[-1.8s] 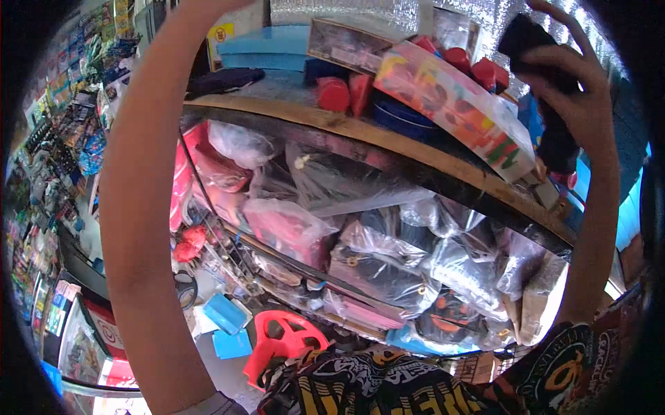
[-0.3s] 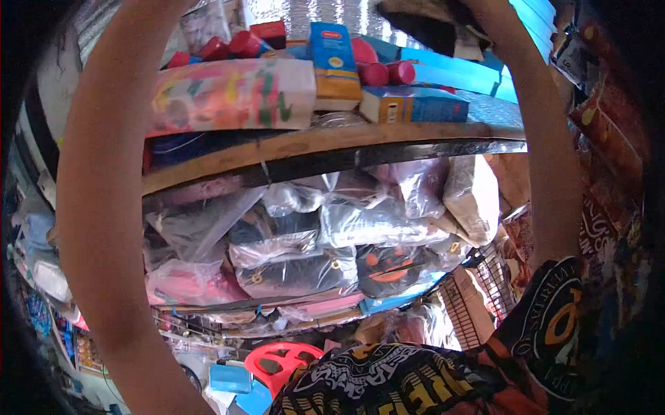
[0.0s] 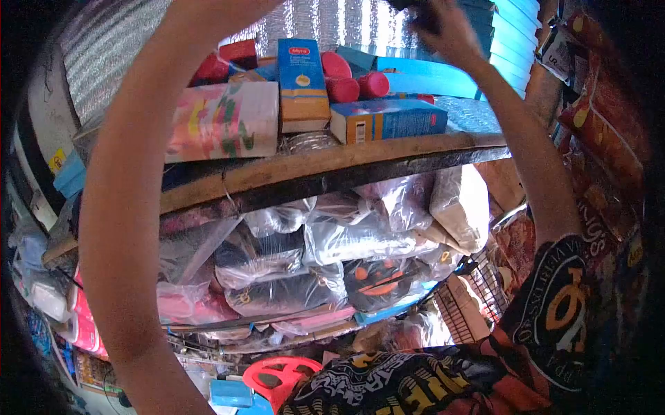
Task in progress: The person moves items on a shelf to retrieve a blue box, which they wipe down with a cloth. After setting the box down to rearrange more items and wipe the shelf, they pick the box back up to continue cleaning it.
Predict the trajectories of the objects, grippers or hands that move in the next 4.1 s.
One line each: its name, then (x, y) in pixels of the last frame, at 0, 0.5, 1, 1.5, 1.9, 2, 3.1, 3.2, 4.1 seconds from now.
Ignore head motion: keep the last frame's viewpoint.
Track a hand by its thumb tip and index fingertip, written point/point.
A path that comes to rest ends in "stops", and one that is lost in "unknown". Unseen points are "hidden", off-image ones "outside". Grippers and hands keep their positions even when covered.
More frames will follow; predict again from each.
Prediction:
purple round cloth: (418, 12) (454, 78) (388, 71) (444, 77) (473, 80) (459, 78) (468, 71) (448, 45) (463, 34)
left hand: outside (317, 21)/(306, 3) (299, 18)/(297, 2) (305, 29)/(300, 11) (307, 25)/(301, 8) (297, 24)/(292, 6) (320, 35)/(314, 18) (322, 27)/(316, 11) (338, 41)/(344, 26)
right hand: (407, 30)/(415, 1) (445, 89)/(443, 55) (385, 82)/(357, 52) (445, 83)/(426, 56) (475, 89)/(453, 62) (460, 87)/(439, 59) (473, 75)/(459, 57) (457, 43)/(446, 30) (465, 7)/outside

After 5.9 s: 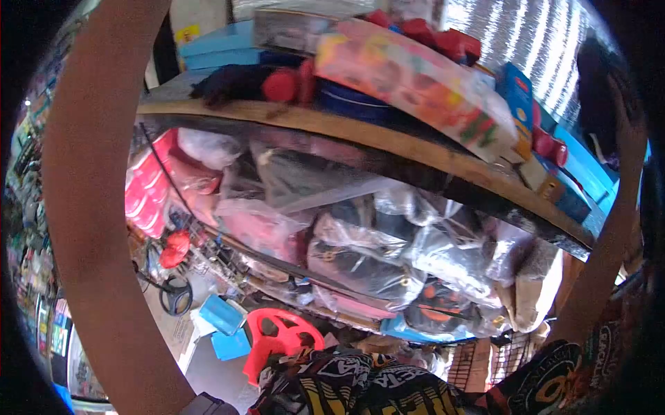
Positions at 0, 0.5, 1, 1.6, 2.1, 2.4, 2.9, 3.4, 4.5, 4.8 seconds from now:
light blue shoebox: (221, 47) (251, 42) (244, 38) outside hidden (607, 153) (569, 117) (568, 114) hidden hidden

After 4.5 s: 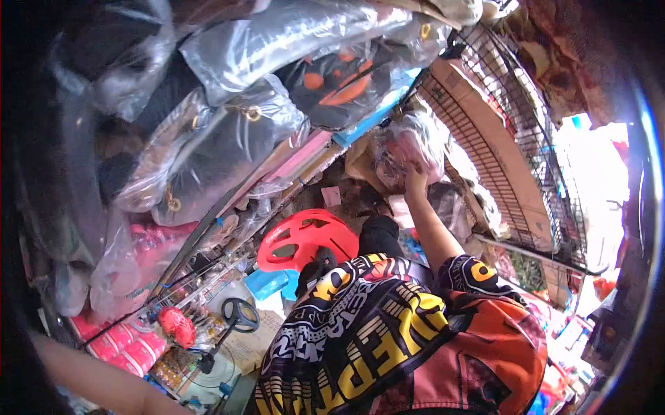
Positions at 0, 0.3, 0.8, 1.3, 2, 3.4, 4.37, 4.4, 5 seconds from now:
blue shoebox with BEE logo: (364, 122) (364, 122) (364, 122) (364, 122) (364, 122) (364, 122) (383, 103) (385, 104) (343, 220)
right hand: (407, 165)/(408, 160) (383, 165)/(382, 162) (361, 97)/(371, 106) (368, 104)/(366, 103) (315, 141)/(319, 134) (356, 111)/(368, 124) (372, 122)/(392, 122) (375, 125)/(397, 124) (385, 235)/(385, 207)

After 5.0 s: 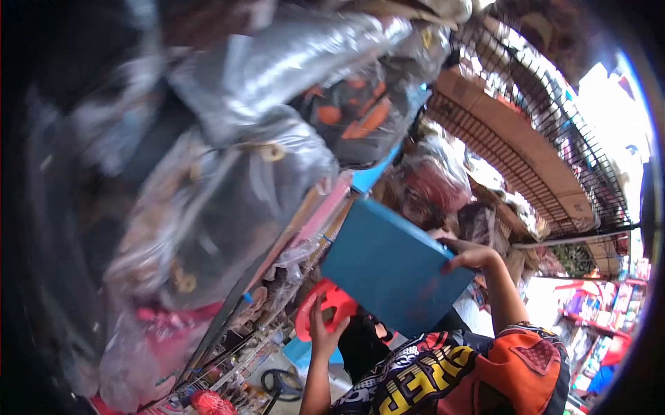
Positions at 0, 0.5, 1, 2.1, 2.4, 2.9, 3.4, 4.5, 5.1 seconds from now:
blue shoebox with BEE logo: (395, 268) outside outside outside outside outside hidden outside hidden
left hand: (347, 318)/(319, 296) outside/(262, 390) outside outside outside outside outside outside outside
right hand: (444, 272)/(433, 242) outside/(285, 375) unknown

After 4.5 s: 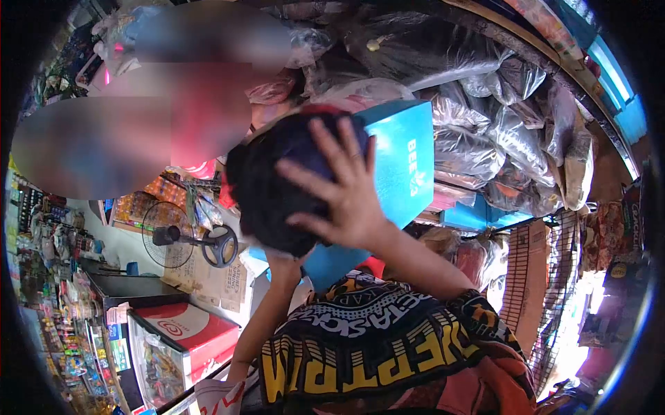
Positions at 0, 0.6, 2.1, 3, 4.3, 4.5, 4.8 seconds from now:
dark navy round cloth with pink edge: (291, 182) (281, 226) (379, 119) (264, 198) (247, 227) (248, 225) (292, 86)
blue shoebox with BEE logo: (369, 187) (344, 162) (304, 214) (241, 185) (242, 166) (231, 156) (242, 185)
left hand: (312, 245)/(273, 213) (326, 266)/(268, 221) (269, 295)/(259, 276) (226, 246)/(204, 223) (206, 251)/(230, 217) (200, 251)/(218, 220) (204, 265)/(218, 239)
right hand: (293, 224)/(282, 166) (294, 263)/(269, 197) (374, 109)/(379, 97) (262, 246)/(242, 202) (263, 277)/(238, 249) (270, 269)/(241, 248) (281, 96)/(289, 43)

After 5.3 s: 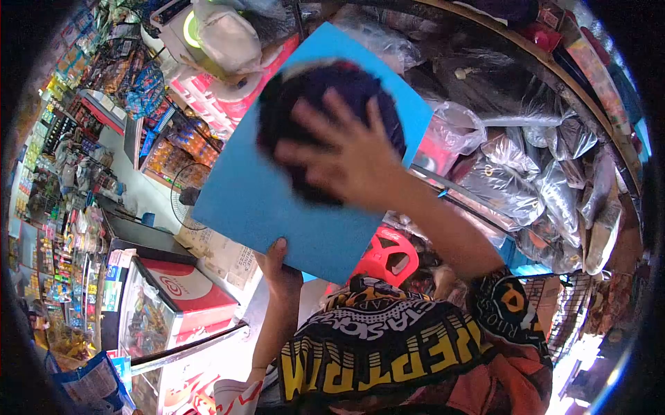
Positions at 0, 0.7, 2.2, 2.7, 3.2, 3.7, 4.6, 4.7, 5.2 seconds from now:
dark navy round cloth with pink edge: (327, 130) (296, 191) (386, 157) (419, 160) (341, 127) (343, 166) (463, 182) (422, 145) (458, 164)
blue shoebox with BEE logo: (312, 161) (334, 191) (329, 184) (391, 168) (450, 159) (476, 139) (432, 127) (444, 141) (399, 158)
left hand: (279, 244)/(267, 213) (247, 230)/(255, 216) (418, 203)/(441, 175) (438, 212)/(452, 171) (331, 96)/(302, 65) (332, 127)/(328, 115) (493, 233)/(524, 193) (466, 190)/(478, 134) (491, 220)/(517, 184)
right hand: (309, 178)/(284, 150) (434, 126)/(427, 110) (399, 229)/(424, 163) (421, 236)/(464, 168) (467, 266)/(517, 192) (529, 262)/(530, 215) (504, 236)/(521, 180) (502, 241)/(509, 191) (471, 232)/(514, 179)

